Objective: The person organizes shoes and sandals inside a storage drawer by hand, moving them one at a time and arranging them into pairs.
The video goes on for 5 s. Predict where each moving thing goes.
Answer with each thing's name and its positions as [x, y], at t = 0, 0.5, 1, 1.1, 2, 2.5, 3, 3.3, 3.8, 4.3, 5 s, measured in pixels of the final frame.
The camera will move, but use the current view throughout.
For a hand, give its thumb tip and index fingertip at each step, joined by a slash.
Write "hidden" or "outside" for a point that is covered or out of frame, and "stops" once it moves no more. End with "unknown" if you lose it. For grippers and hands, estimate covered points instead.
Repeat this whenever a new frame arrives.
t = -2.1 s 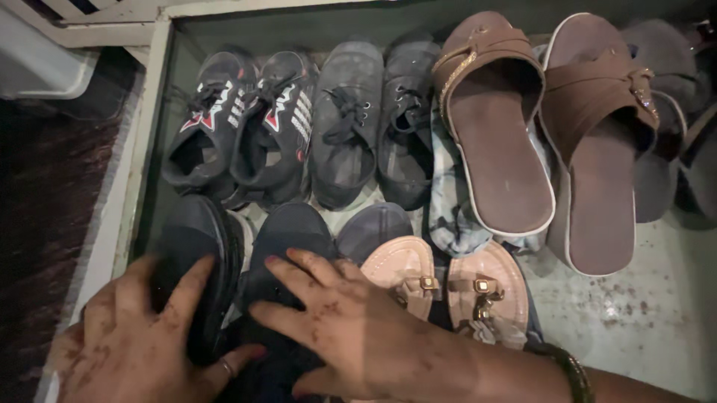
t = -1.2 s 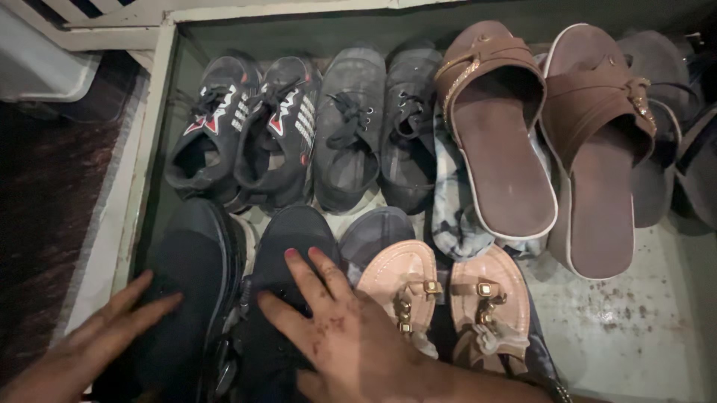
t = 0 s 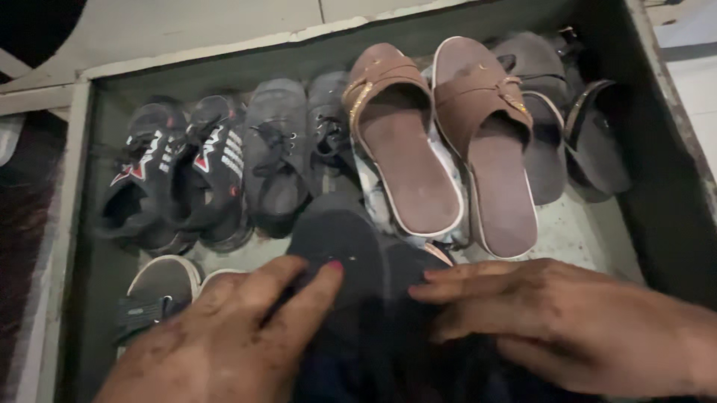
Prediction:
black canvas shoe: [339, 313] [452, 289] [546, 290] [549, 297] [553, 289] [551, 297] [553, 283] [511, 313] stops
black canvas shoe: [431, 336] [578, 339] [651, 281] [645, 282] [655, 277] [635, 285] [629, 288] [584, 255] stops
brown sandal with gold trim: [401, 141] [401, 141] [401, 141] [401, 141] [401, 141] [401, 141] [401, 141] [401, 141] [401, 141] [387, 151] [392, 142]
brown sandal with gold trim: [487, 146] [487, 146] [487, 146] [487, 146] [487, 146] [487, 146] [487, 146] [487, 146] [487, 146] [467, 138] [469, 147]
left hand: [297, 363]/[331, 279] [478, 364]/[488, 310] [624, 386]/[624, 364] [628, 360]/[626, 347] [631, 327]/[620, 327] [603, 348]/[600, 340] [584, 353]/[574, 294] [504, 279]/[504, 231] [391, 249]/[360, 167] [403, 190]/[359, 144] [396, 180]/[362, 135]
right hand: [488, 349]/[432, 335] [655, 281]/[606, 276] [667, 296]/[633, 276] [668, 299]/[637, 278] [678, 332]/[656, 300] [669, 337]/[642, 306] [633, 318]/[629, 292] [535, 273]/[530, 224] [405, 277]/[403, 183] [445, 161]/[481, 102] [477, 125]/[483, 113]

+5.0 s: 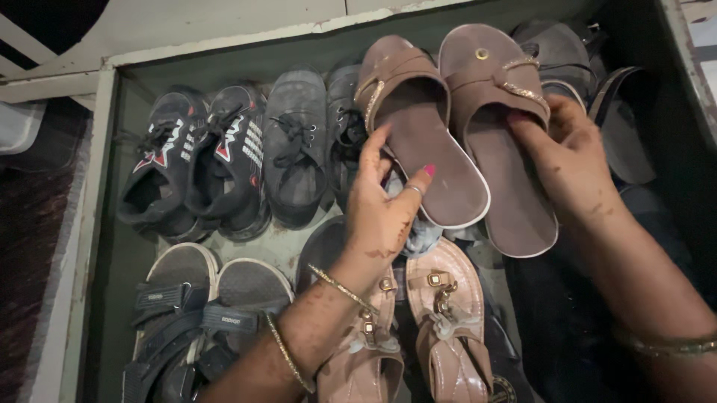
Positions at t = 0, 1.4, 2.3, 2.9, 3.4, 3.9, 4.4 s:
brown sandal with gold trim: [420, 132] [139, 328] [121, 342] [106, 347] [121, 312] [135, 278] [135, 278]
brown sandal with gold trim: [500, 140] [224, 345] [220, 349] [215, 347] [235, 278] stops
blue-white tie-dye slipper: [420, 233] [420, 233] [420, 233] [420, 233] [420, 233] [399, 151] [404, 149]
blue-white tie-dye slipper: hidden [450, 149] [450, 149] [450, 149] [450, 149] [477, 131] [478, 126]
left hand: [427, 172]/[391, 124] outside/[80, 346] [142, 377]/[94, 341] [214, 373]/[172, 306] [243, 311]/[191, 209] [394, 167]/[367, 85] [410, 166]/[386, 110]
right hand: [514, 117]/[519, 104] [241, 382]/[251, 297] outside/[242, 321] outside/[235, 310] [348, 240]/[339, 188] [414, 184]/[420, 142] [419, 181]/[418, 137]

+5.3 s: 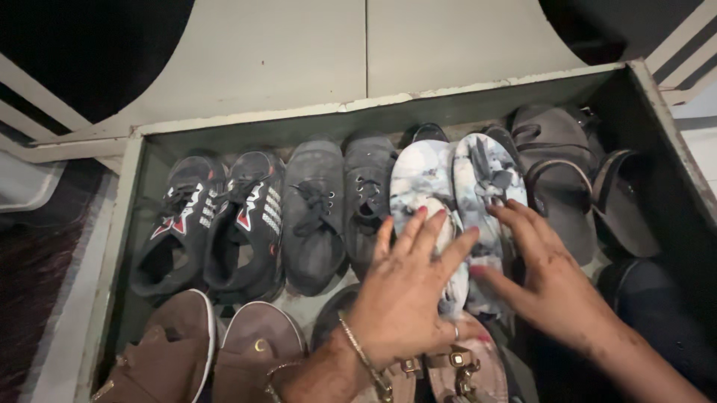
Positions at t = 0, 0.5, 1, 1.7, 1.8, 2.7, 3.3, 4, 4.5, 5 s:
left hand: [484, 333]/[471, 230] [441, 291]/[439, 225] [442, 290]/[433, 227] [470, 296]/[442, 222] [467, 293]/[444, 226] [330, 272]/[325, 258] [338, 269]/[335, 248] [322, 287]/[323, 274] [370, 342]/[368, 317] [366, 347]/[366, 319]
right hand: [480, 270]/[497, 207] [508, 260]/[513, 212] [481, 264]/[533, 202] [475, 262]/[494, 196] [471, 270]/[471, 205] [361, 279]/[365, 254] [365, 276]/[373, 259] [389, 291]/[393, 256] [430, 327]/[429, 305] [441, 387]/[420, 357]

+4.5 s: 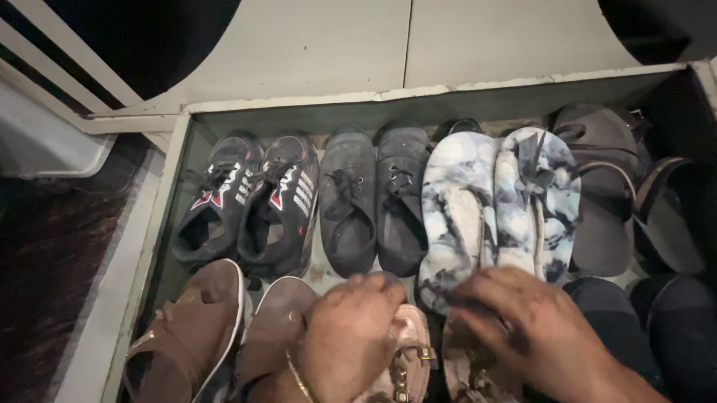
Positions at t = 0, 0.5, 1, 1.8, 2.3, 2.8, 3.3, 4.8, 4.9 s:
left hand: [400, 325]/[399, 300] [394, 331]/[396, 303] [305, 262]/[286, 197] [350, 197]/[316, 135] [323, 195]/[301, 160] [535, 199]/[539, 190] [614, 184]/[619, 159] [596, 179]/[596, 142] [596, 179]/[599, 149]
right hand: [459, 317]/[460, 296] [465, 379]/[445, 347] [399, 278]/[391, 242] [465, 207]/[475, 161] [558, 163]/[584, 153] [655, 146]/[666, 137] [647, 164]/[650, 158] [693, 144]/[689, 158] [685, 144]/[686, 154]

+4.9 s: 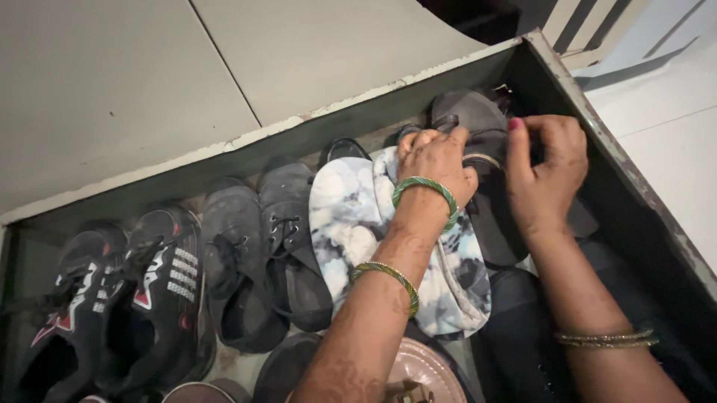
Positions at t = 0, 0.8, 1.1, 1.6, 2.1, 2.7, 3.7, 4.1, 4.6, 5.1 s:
left hand: [465, 170]/[460, 142] [483, 173]/[469, 135] [486, 170]/[468, 131] [483, 171]/[465, 133] [468, 165]/[470, 144] [470, 165]/[474, 143] [490, 172]/[482, 146] [491, 171]/[485, 148] [492, 159]/[472, 133] [468, 160]/[456, 127]
right hand: [519, 124]/[523, 132] [521, 128]/[527, 135] [509, 131]/[515, 135] [512, 135]/[515, 137] [492, 134]/[499, 144] [486, 144]/[490, 149] [513, 134]/[512, 139] [510, 132]/[510, 140] [513, 138]/[505, 149] [507, 142]/[503, 150]

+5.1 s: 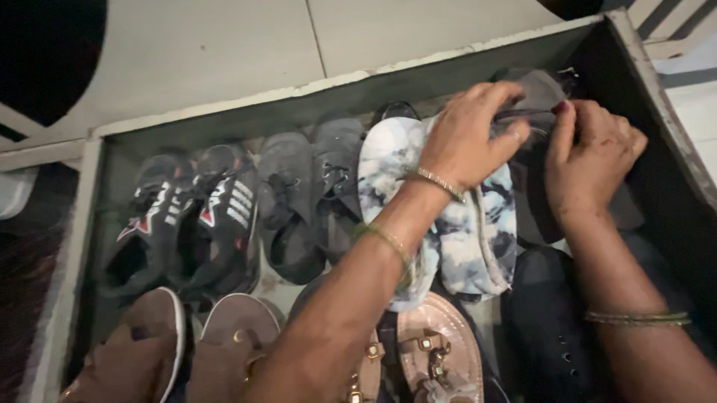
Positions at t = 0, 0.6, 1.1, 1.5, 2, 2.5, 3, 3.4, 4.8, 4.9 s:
blue-white tie-dye slipper: [394, 201] [389, 202] [387, 198] [385, 205] [385, 205] [388, 201] [388, 206] [460, 191] [429, 174] [429, 174]
blue-white tie-dye slipper: [476, 210] [476, 210] [476, 210] [476, 210] [476, 210] [456, 185] [460, 188] [472, 167] [503, 186] [503, 186]
left hand: [529, 125]/[522, 90] [375, 285]/[368, 243] [370, 272]/[367, 242] [319, 261]/[300, 206] [334, 243]/[297, 180] [372, 235]/[355, 185] [321, 202]/[316, 185] [318, 192]/[314, 179] [303, 185]/[298, 177] [300, 183]/[301, 176]
right hand: [573, 115]/[566, 124] [406, 309]/[404, 262] [417, 321]/[418, 306] [415, 337]/[410, 318] [402, 312]/[403, 274] [392, 221]/[396, 188] [375, 240]/[394, 178] [468, 172]/[473, 160] [324, 177]/[322, 161] [326, 172]/[324, 161]

